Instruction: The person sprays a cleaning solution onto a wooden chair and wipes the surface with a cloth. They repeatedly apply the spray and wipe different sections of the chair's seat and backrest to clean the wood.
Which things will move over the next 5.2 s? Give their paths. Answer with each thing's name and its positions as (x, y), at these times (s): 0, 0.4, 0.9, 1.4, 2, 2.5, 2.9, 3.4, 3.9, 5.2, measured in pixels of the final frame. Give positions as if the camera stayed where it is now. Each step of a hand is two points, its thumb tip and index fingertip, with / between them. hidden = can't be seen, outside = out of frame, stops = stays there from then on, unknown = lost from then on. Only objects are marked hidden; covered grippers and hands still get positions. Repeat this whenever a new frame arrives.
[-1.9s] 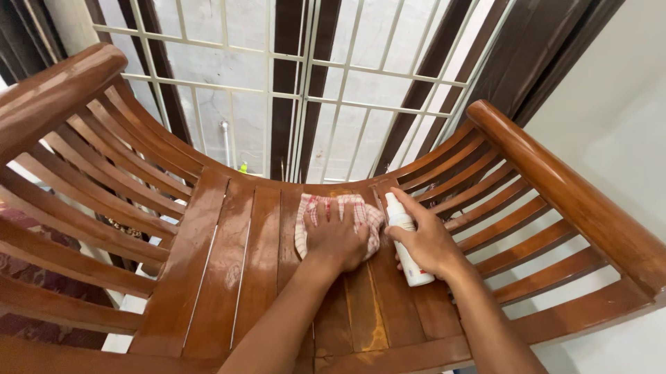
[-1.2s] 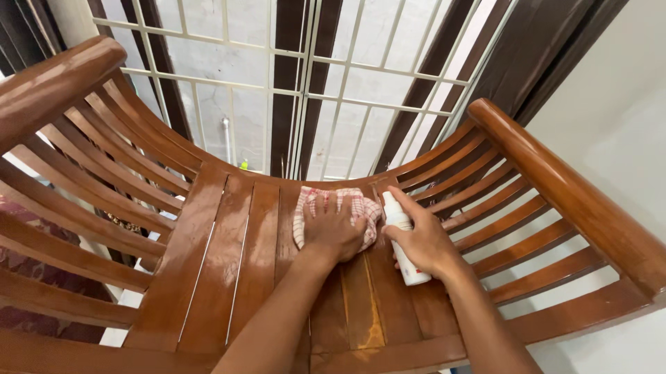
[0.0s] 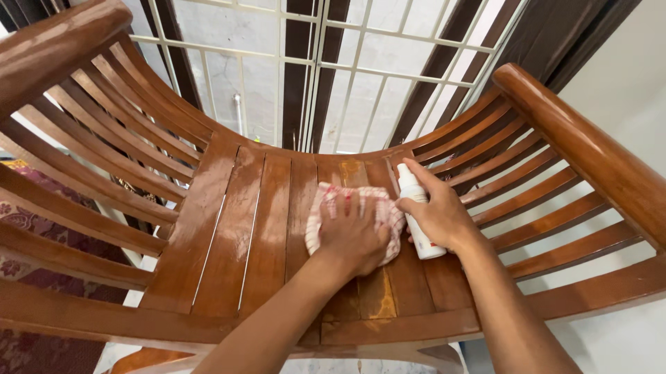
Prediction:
red and white checkered cloth: (354, 220) (347, 192) (357, 211) (337, 225) (330, 223) (359, 230) (329, 239) (344, 233) (350, 282) (340, 263)
white spray bottle: (420, 212) (421, 209) (421, 212) (418, 210) (448, 239) (456, 246) (456, 243) (455, 245) (450, 244) (509, 273)
left hand: (386, 225)/(369, 192) (377, 196)/(361, 170) (391, 217)/(376, 186) (369, 231)/(349, 197) (363, 232)/(344, 198) (390, 239)/(372, 202) (358, 255)/(344, 217) (378, 236)/(360, 201) (384, 291)/(369, 246) (375, 277)/(360, 234)
right hand: (400, 202)/(406, 156) (402, 202)/(408, 156) (402, 202)/(408, 157) (398, 203)/(403, 158) (418, 228)/(416, 183) (424, 239)/(428, 185) (426, 233)/(427, 182) (424, 236)/(427, 183) (423, 237)/(423, 183) (479, 267)/(482, 197)

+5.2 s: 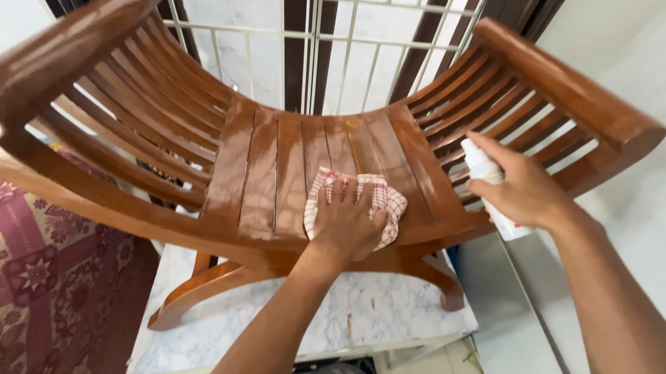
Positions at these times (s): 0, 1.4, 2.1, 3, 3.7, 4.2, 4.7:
red and white checkered cloth: (353, 205) (385, 194) (388, 215) (420, 209) (419, 221) (378, 211) (415, 194)
left hand: (385, 211)/(367, 180) (416, 195)/(399, 165) (419, 221)/(401, 188) (450, 220)/(435, 187) (451, 232)/(435, 195) (410, 216)/(390, 184) (448, 196)/(432, 163)

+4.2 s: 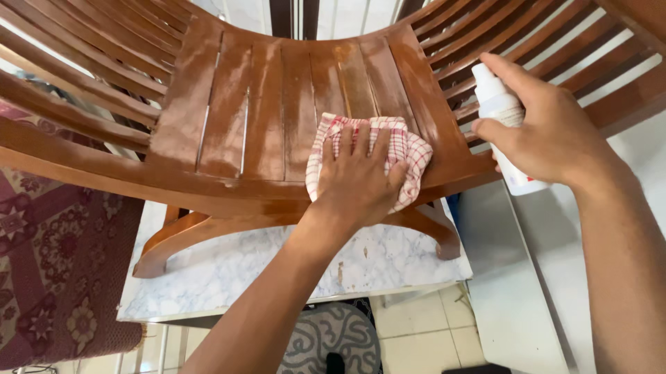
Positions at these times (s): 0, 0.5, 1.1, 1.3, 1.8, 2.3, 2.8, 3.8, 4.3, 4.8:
red and white checkered cloth: (367, 160) (411, 140) (420, 147) (403, 120) (394, 158) (380, 112) (405, 127) (385, 91) (388, 111) (371, 95)
white spray bottle: (510, 130) (507, 135) (510, 141) (509, 142) (512, 143) (511, 147) (501, 120) (490, 83) (492, 83) (487, 69)
left hand: (404, 165)/(383, 128) (450, 140)/(433, 101) (460, 151)/(439, 111) (439, 119)/(418, 85) (431, 163)/(412, 121) (414, 112)/(393, 80) (442, 132)/(421, 93) (417, 88)/(397, 60) (419, 113)/(403, 80) (401, 92)/(382, 67)
right hand: (481, 129)/(491, 55) (478, 132)/(485, 59) (480, 136)/(484, 64) (470, 136)/(480, 68) (477, 138)/(485, 72) (471, 141)/(477, 73) (463, 110)/(469, 43) (469, 78)/(470, 24) (465, 77)/(468, 30) (454, 61)/(462, 8)

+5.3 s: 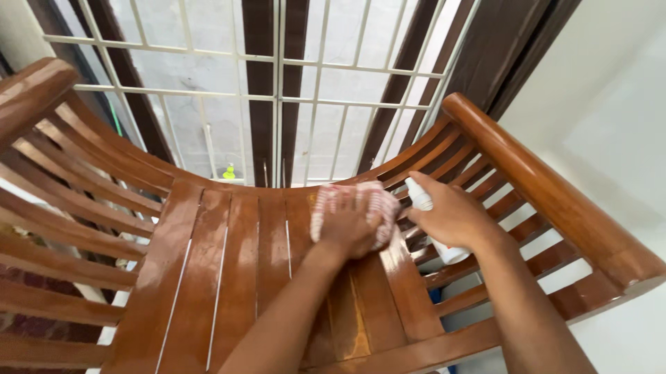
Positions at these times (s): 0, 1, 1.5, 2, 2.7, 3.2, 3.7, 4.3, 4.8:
red and white checkered cloth: (354, 213) (348, 202) (366, 198) (353, 212) (352, 214) (355, 193) (362, 213) (343, 213) (366, 198)
left hand: (379, 219)/(374, 190) (373, 201)/(356, 177) (390, 198)/(376, 172) (377, 216)/(361, 190) (378, 215)/(359, 190) (379, 190)/(367, 167) (386, 215)/(372, 187) (367, 216)/(351, 188) (391, 196)/(378, 170)

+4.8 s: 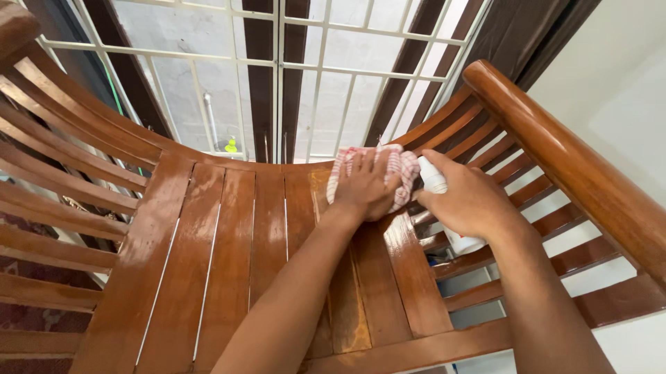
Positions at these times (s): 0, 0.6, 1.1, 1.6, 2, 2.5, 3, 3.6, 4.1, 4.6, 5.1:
red and white checkered cloth: (371, 177) (365, 188) (345, 201) (318, 186) (327, 199) (278, 203) (267, 189) (277, 193) (253, 208) (234, 191) (241, 213)
white spray bottle: (448, 206) (448, 205) (447, 207) (442, 208) (417, 209) (349, 191) (340, 196) (342, 196) (343, 199) (341, 199) (300, 185)
left hand: (398, 175)/(385, 146) (392, 184)/(379, 154) (372, 200)/(357, 172) (343, 186)/(329, 161) (351, 202)/(339, 174) (307, 209)/(293, 179) (292, 190)/(277, 165) (306, 196)/(292, 169) (282, 215)/(269, 184) (266, 192)/(249, 166) (274, 222)/(263, 190)
right hand: (421, 197)/(432, 151) (423, 198)/(430, 151) (419, 198)/(429, 153) (416, 199)/(423, 153) (390, 206)/(402, 163) (334, 185)/(344, 145) (325, 189)/(332, 151) (323, 183)/(330, 142) (327, 190)/(333, 149) (321, 187)/(330, 150) (287, 171)/(302, 137)

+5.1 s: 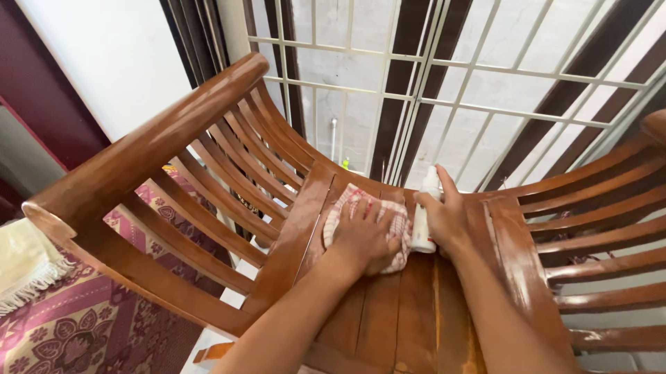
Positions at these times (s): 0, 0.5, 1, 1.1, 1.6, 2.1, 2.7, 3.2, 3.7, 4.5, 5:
red and white checkered cloth: (366, 225) (342, 208) (325, 185) (320, 188) (347, 200) (324, 233) (312, 226) (336, 222) (329, 255) (339, 252) (329, 208)
white spray bottle: (427, 210) (425, 213) (421, 215) (422, 214) (421, 216) (417, 214) (418, 212) (419, 210) (419, 211) (419, 212) (460, 268)
left hand: (396, 240)/(388, 208) (371, 222)/(359, 190) (351, 195)/(339, 168) (348, 200)/(334, 169) (374, 210)/(362, 181) (357, 248)/(342, 211) (344, 241)/(326, 204) (367, 232)/(350, 199) (363, 263)/(344, 227) (372, 266)/(355, 228) (357, 222)/(344, 190)
right hand: (418, 195)/(436, 165) (415, 201)/(430, 166) (409, 201)/(424, 166) (412, 202)/(425, 168) (410, 204)/(424, 168) (407, 202)/(420, 166) (407, 201)/(421, 165) (408, 199)/(423, 162) (408, 200)/(424, 164) (407, 201)/(418, 163) (436, 265)/(430, 201)

